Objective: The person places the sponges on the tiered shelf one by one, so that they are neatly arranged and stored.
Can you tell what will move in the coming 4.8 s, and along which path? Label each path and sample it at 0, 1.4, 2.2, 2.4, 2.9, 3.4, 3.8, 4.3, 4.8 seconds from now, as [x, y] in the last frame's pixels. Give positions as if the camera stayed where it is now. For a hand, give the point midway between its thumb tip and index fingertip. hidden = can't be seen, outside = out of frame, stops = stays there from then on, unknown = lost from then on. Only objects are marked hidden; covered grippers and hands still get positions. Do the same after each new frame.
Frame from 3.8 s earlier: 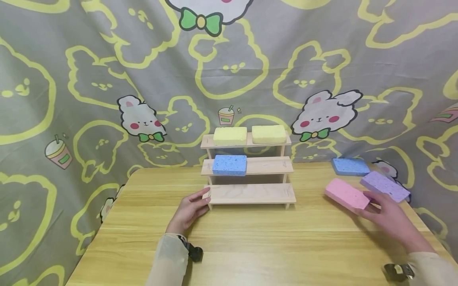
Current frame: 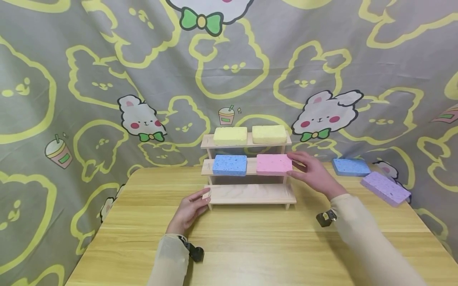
right hand: [288, 164] [309, 165] [344, 178] [358, 180] [381, 184] [397, 191] [400, 197] [402, 196] [395, 195]

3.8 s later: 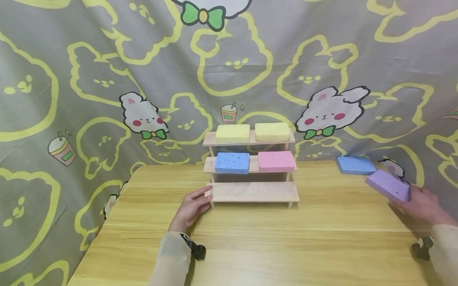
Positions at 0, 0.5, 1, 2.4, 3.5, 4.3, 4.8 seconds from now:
purple sponge: [389, 186] [389, 187] [383, 188] [357, 188] [338, 189] [325, 188] [316, 191]
right hand: [407, 197] [409, 196] [402, 194] [376, 190] [356, 191] [342, 192] [331, 194]

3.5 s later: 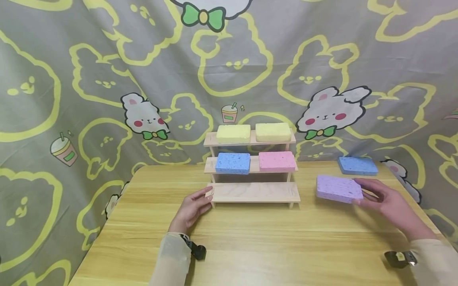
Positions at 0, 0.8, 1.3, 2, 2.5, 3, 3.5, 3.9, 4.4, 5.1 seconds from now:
purple sponge: [339, 189] [326, 189] [316, 192] [300, 193] [291, 193] [279, 194] [268, 193] [260, 194] [251, 195] [236, 194]
right hand: [358, 191] [343, 193] [332, 194] [316, 195] [306, 195] [293, 195] [282, 195] [273, 194] [264, 196] [248, 196]

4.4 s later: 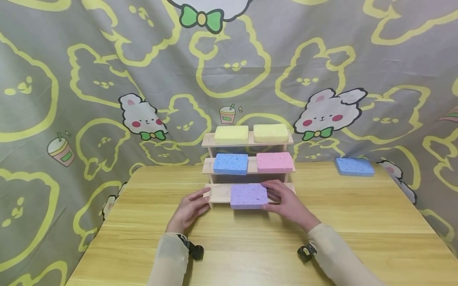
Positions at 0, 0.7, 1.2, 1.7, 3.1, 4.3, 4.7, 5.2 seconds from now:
purple sponge: [249, 195] [234, 195] [231, 192] stops
right hand: [262, 197] [246, 196] [242, 192] [247, 192] [292, 190] [345, 173] [356, 169] [363, 167]

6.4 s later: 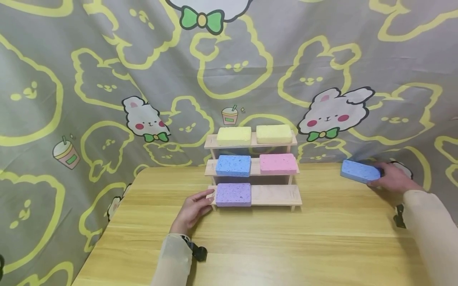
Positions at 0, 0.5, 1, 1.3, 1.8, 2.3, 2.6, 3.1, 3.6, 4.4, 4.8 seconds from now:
blue sponge: [360, 172] [359, 172] [360, 174] [359, 175] [358, 179] [354, 186] [352, 187] [348, 190] [343, 192] [335, 195] [328, 197]
right hand: [374, 176] [374, 175] [373, 177] [371, 179] [372, 183] [369, 188] [368, 191] [364, 193] [358, 195] [350, 197] [343, 199]

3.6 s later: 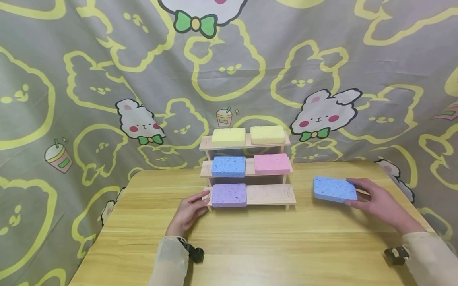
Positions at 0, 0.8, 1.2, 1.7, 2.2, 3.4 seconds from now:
blue sponge: [335, 190] [327, 193] [321, 194] [311, 193] [301, 194] [276, 193]
right hand: [349, 192] [341, 195] [335, 196] [326, 195] [315, 196] [288, 194]

